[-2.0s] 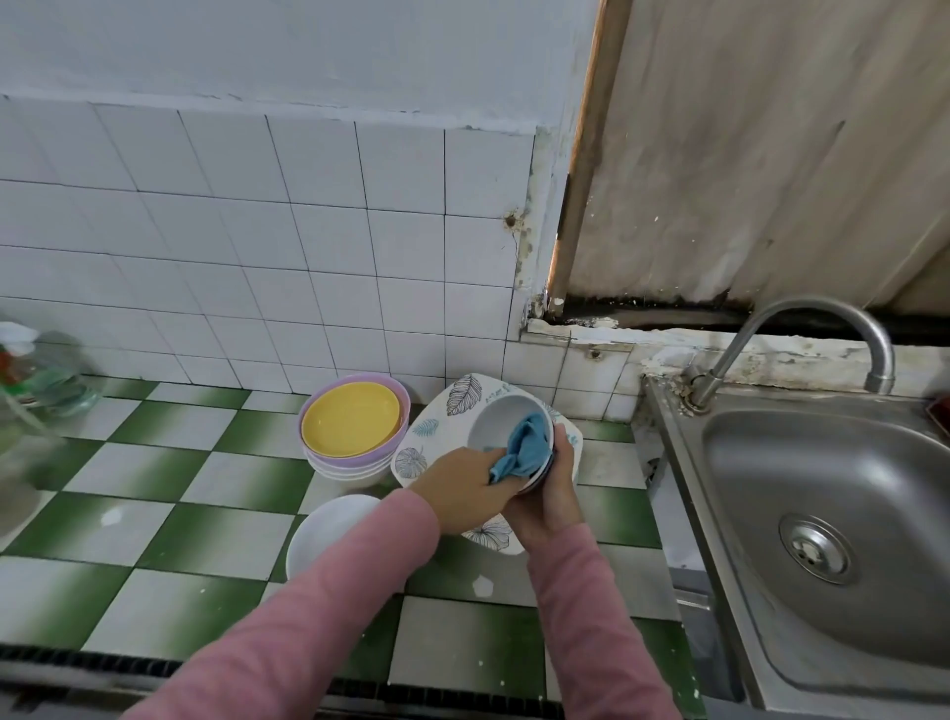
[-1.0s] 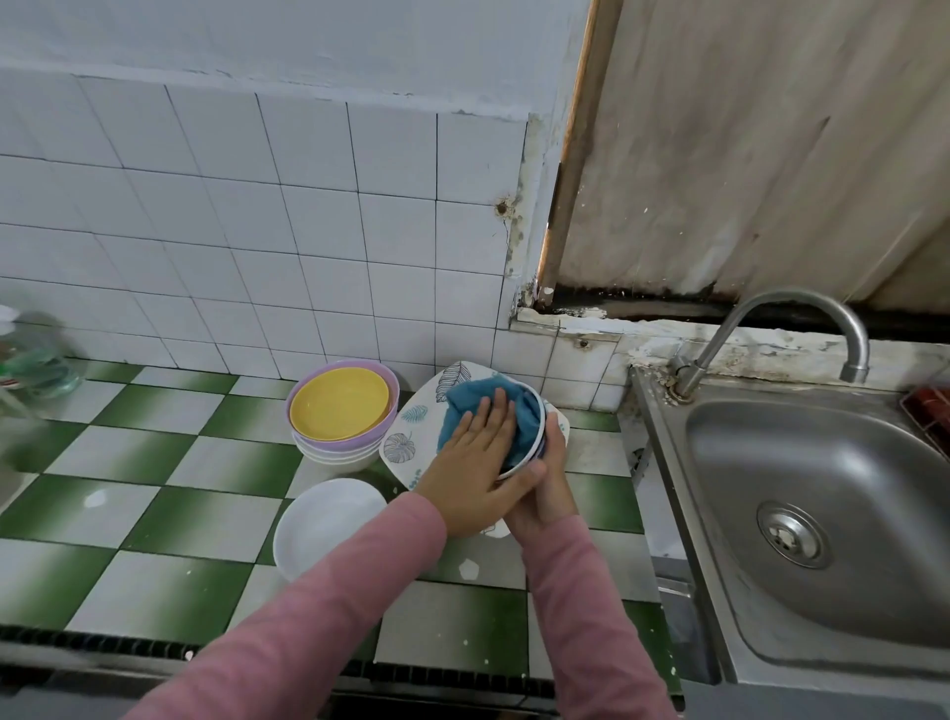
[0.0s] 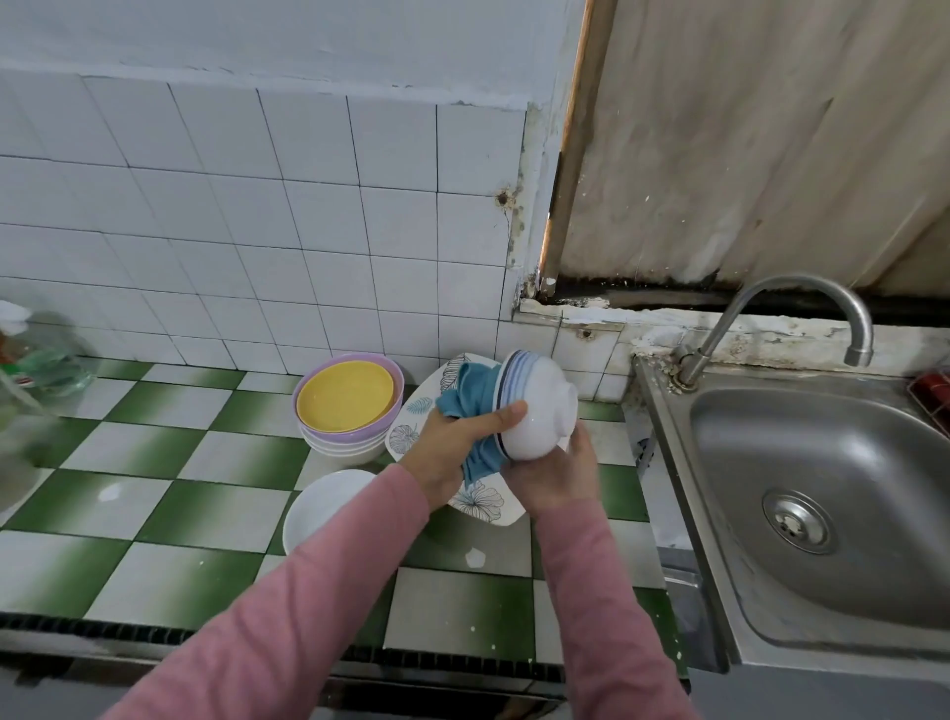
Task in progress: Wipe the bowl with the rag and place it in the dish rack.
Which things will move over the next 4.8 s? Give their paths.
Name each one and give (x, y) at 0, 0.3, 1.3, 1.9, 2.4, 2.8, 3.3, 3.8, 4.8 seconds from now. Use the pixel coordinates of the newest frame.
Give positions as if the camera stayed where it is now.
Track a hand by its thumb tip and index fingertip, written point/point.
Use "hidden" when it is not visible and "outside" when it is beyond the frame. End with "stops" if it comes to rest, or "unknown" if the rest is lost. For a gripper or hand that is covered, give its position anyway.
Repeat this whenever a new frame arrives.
blue rag: (475, 411) (457, 435) (526, 361) (530, 358) (484, 353) (527, 366) (538, 348) (510, 368) (509, 372)
small white bowl with blue stripes: (534, 405) (521, 401) (521, 402) (519, 414) (525, 389) (530, 397) (532, 409) (539, 379) (510, 421)
left hand: (520, 407)/(506, 390) (464, 391)/(455, 403) (511, 362)/(522, 338) (508, 346)/(527, 339) (466, 361)/(480, 352) (508, 363)/(517, 334) (510, 332)/(526, 328) (488, 376)/(488, 338) (505, 367)/(489, 336)
right hand: (556, 406)/(514, 400) (560, 404)/(539, 390) (523, 386)/(508, 378) (542, 383)/(524, 380) (569, 380)/(534, 368) (550, 377)/(535, 367) (550, 372)/(537, 367) (570, 368)/(543, 361) (516, 389)/(504, 373)

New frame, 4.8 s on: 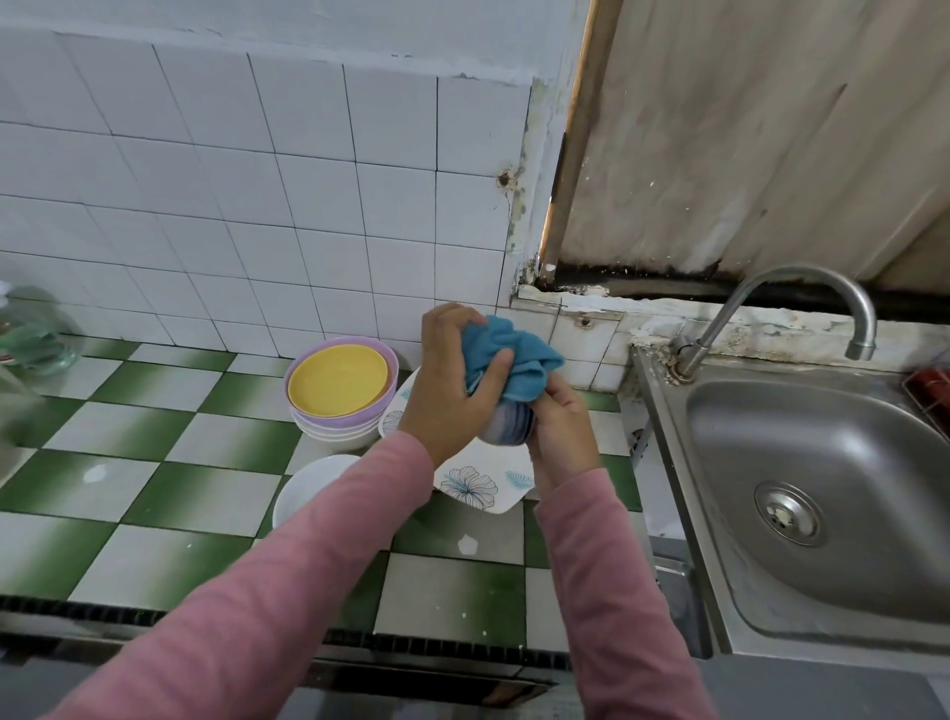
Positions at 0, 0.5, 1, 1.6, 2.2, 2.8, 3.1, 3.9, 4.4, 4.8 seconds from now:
blue rag: (508, 358) (512, 348) (521, 388) (484, 363) (520, 394) (540, 439) (516, 380) outside outside outside
small white bowl with blue stripes: (508, 408) (528, 388) (525, 397) (512, 432) (525, 404) (535, 413) (584, 429) outside outside outside
left hand: (504, 353)/(488, 320) (486, 352)/(488, 322) (537, 422)/(515, 341) (484, 355)/(489, 366) (549, 437)/(534, 370) (535, 467)/(535, 456) (527, 385)/(538, 369) outside outside outside
right hand: (514, 376)/(503, 360) (578, 374)/(539, 355) (542, 369)/(524, 366) (550, 394)/(502, 406) (568, 392)/(512, 386) (590, 403)/(521, 407) (635, 419)/(574, 414) outside unknown

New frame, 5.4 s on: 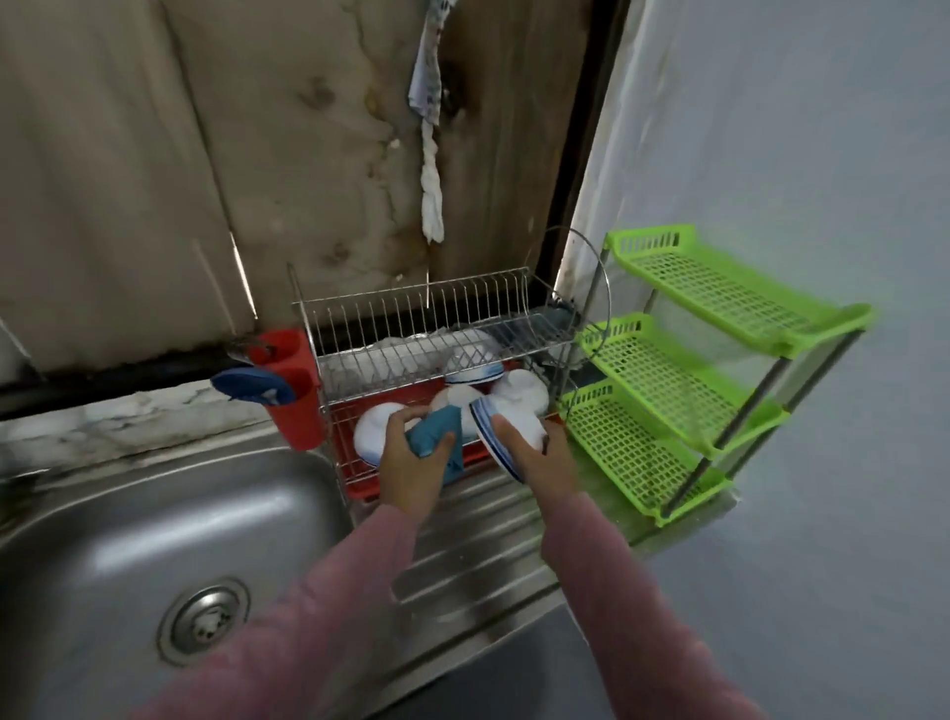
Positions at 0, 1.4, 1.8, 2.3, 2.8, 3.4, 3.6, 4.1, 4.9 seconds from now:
blue rag: (439, 439) (380, 442) (366, 487) outside outside hidden hidden hidden hidden
small white bowl with blue stripes: (508, 435) (398, 392) (399, 397) (399, 397) hidden hidden hidden hidden hidden
left hand: (452, 431)/(428, 412) (389, 432)/(373, 419) (376, 478)/(357, 468) (159, 709)/(117, 713) outside unknown
right hand: (492, 421)/(520, 420) (381, 398)/(418, 373) (393, 461)/(406, 424) (215, 662)/(222, 635) outside outside outside outside outside

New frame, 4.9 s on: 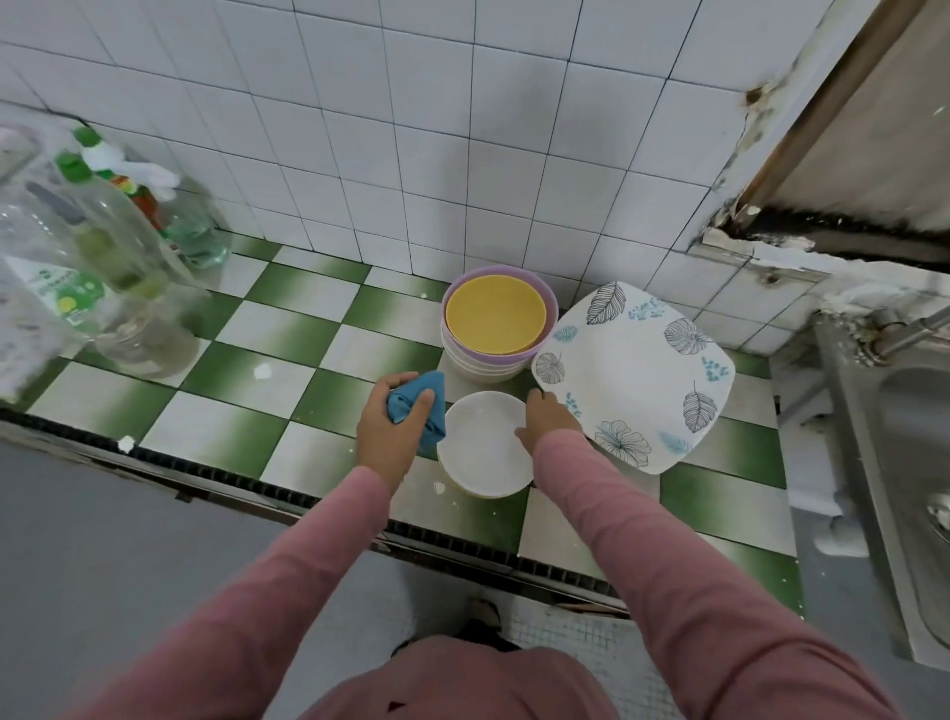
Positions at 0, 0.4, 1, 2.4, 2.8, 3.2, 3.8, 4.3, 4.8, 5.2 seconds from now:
blue rag: (419, 404) (413, 401) (413, 409) (412, 424) (401, 414) (421, 392) (598, 207) (643, 256) (638, 284) (633, 310)
larger white bowl with blue band: (487, 442) (487, 444) (486, 439) (505, 411) (517, 400) (545, 374) (633, 250) (682, 223) (673, 250) (661, 255)
left hand: (427, 388)/(415, 377) (422, 383)/(411, 372) (421, 393)/(408, 383) (419, 405)/(409, 395) (408, 395)/(399, 383) (424, 370)/(416, 356) (609, 199)/(597, 163) (681, 283)/(691, 242) (688, 299)/(680, 277) (660, 331)/(651, 295)
right hand: (521, 427)/(534, 401) (532, 428)/(534, 406) (542, 426)/(528, 404) (569, 429)/(570, 396) (576, 430)/(591, 396) (565, 420)/(590, 405) (715, 239)/(614, 255) (772, 214)/(657, 219) (754, 239)/(663, 247) (736, 251)/(651, 246)

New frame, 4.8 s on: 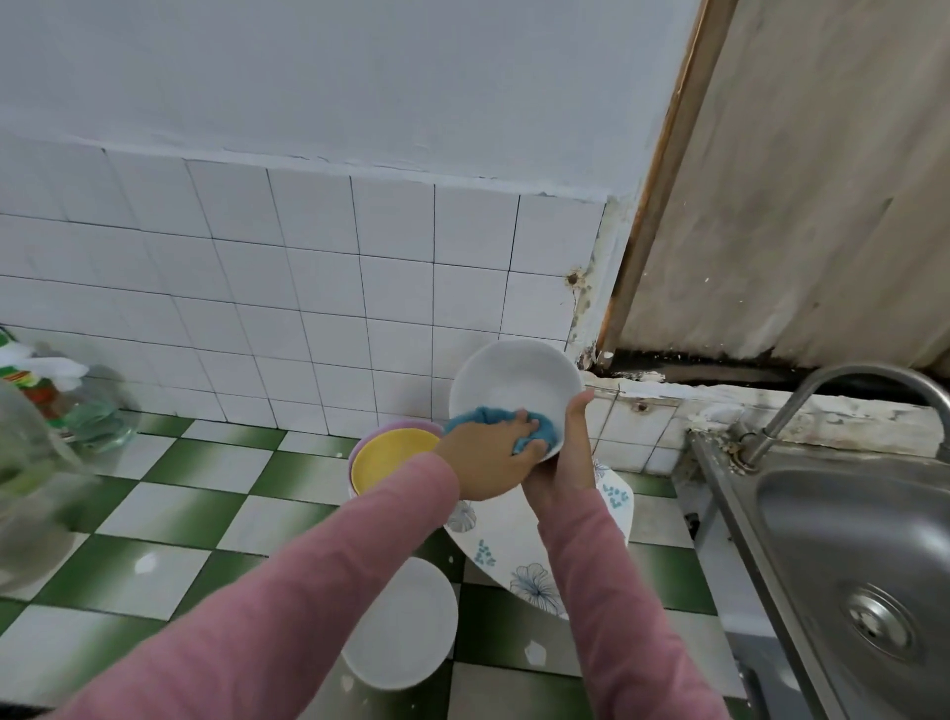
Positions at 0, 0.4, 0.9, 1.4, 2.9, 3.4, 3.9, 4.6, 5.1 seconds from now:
blue rag: (505, 428) (500, 451) (462, 387) (513, 445) (476, 378) (535, 443) (493, 386) (508, 476) (497, 439)
larger white bowl with blue band: (517, 398) (509, 403) (495, 417) (492, 424) (499, 436) (498, 433) (502, 443) (508, 449) (521, 465)
left hand: (543, 437)/(541, 417) (522, 468)/(516, 436) (494, 421)/(485, 361) (536, 442)/(534, 432) (481, 375)/(479, 364) (545, 446)/(561, 437) (476, 415)/(482, 365) (502, 514)/(528, 458) (528, 471)/(518, 456)
right hand: (579, 383)/(528, 393) (572, 393)/(517, 392) (547, 391)/(507, 392) (565, 399)/(498, 416) (554, 410)/(499, 416) (569, 411)/(515, 419) (566, 409)/(514, 416) (575, 422)/(512, 438) (581, 432)/(524, 452)

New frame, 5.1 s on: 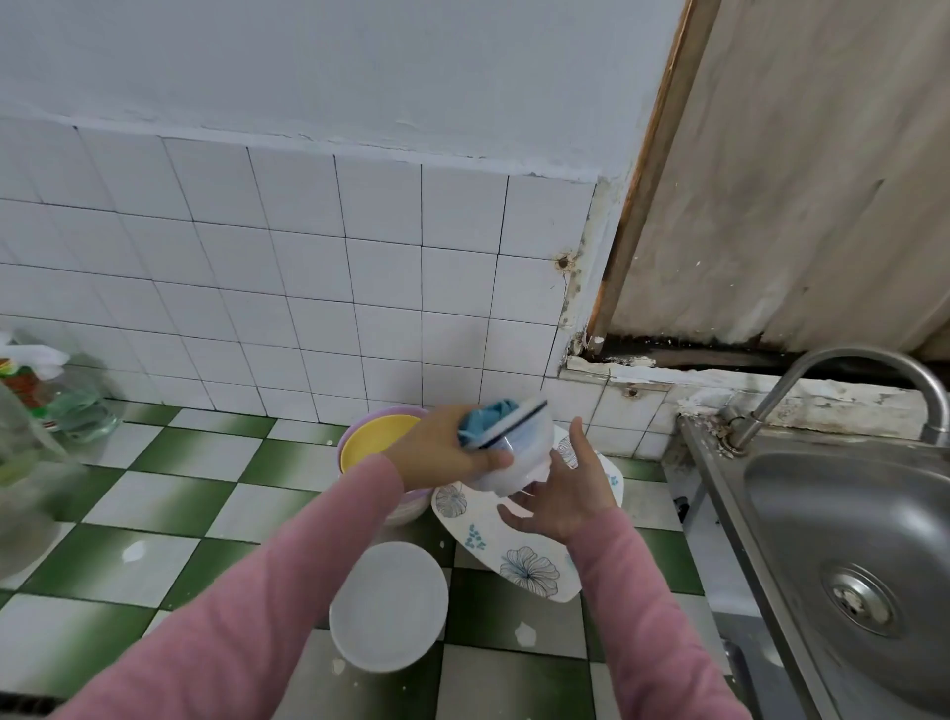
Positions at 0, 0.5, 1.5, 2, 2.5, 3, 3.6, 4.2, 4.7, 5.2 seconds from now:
blue rag: (485, 423) (435, 438) (517, 382) (494, 358) (501, 369) (532, 401) (470, 370) (516, 366) (486, 382) (503, 405)
larger white bowl with blue band: (509, 448) (513, 409) (508, 429) (505, 427) (524, 406) (502, 465) (515, 406) (509, 436) (525, 394) (516, 401)
left hand: (516, 454)/(506, 440) (451, 389)/(464, 399) (515, 390)/(531, 353) (474, 359)/(493, 362) (495, 378)/(497, 358) (526, 382)/(539, 375) (450, 381)/(459, 354) (503, 361)/(516, 351) (482, 390)/(492, 352) (517, 448)/(523, 380)
right hand: (570, 416)/(514, 437) (565, 426)/(550, 407) (538, 395)/(515, 391) (550, 380)/(537, 420) (575, 405)/(544, 389) (536, 412)/(518, 405) (574, 400)/(542, 384) (541, 385)/(525, 398) (574, 381)/(546, 369) (552, 365)/(522, 359)

